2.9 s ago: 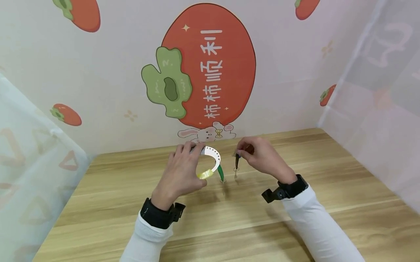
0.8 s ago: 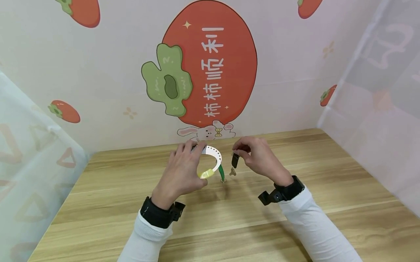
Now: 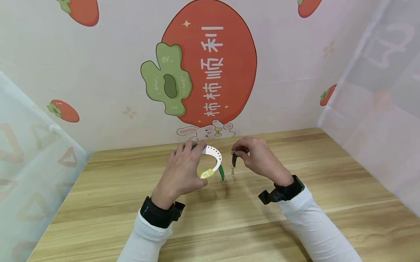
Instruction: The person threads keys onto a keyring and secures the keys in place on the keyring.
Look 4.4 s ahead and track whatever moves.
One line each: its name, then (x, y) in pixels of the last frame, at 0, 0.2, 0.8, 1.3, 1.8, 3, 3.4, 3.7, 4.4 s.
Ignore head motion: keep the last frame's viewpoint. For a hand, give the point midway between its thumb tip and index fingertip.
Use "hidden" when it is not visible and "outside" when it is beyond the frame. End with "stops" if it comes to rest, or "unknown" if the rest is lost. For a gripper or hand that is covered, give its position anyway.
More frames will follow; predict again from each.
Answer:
key with black tag: (234, 163) (236, 164) (233, 163) (233, 164) (232, 164) (233, 162) (231, 163) (229, 166) (226, 167)
right hand: (231, 154) (231, 154) (230, 153) (229, 153) (229, 152) (231, 151) (229, 153) (226, 155) (223, 157)

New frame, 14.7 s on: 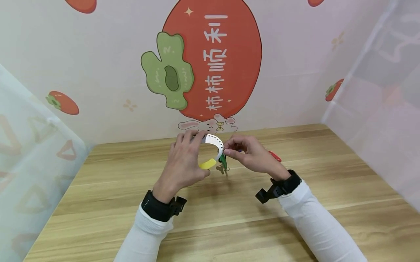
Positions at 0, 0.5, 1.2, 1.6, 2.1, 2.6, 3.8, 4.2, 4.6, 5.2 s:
right hand: (222, 153) (222, 153) (221, 153) (222, 154) (222, 153) (223, 152) (235, 150) (238, 151) (237, 150) (235, 150)

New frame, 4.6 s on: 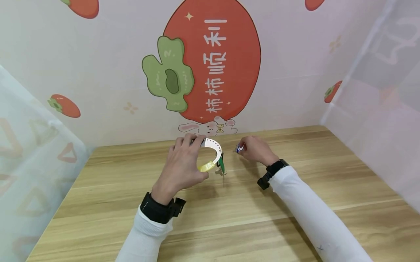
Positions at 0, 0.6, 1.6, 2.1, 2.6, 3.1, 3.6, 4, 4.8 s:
key with blue tag: (240, 149) hidden (240, 145) (239, 149) (231, 157) (231, 160) (230, 159) (233, 156) (232, 155)
right hand: (237, 151) (235, 152) (240, 136) (239, 138) (230, 145) (227, 146) (227, 146) (229, 144) (230, 142)

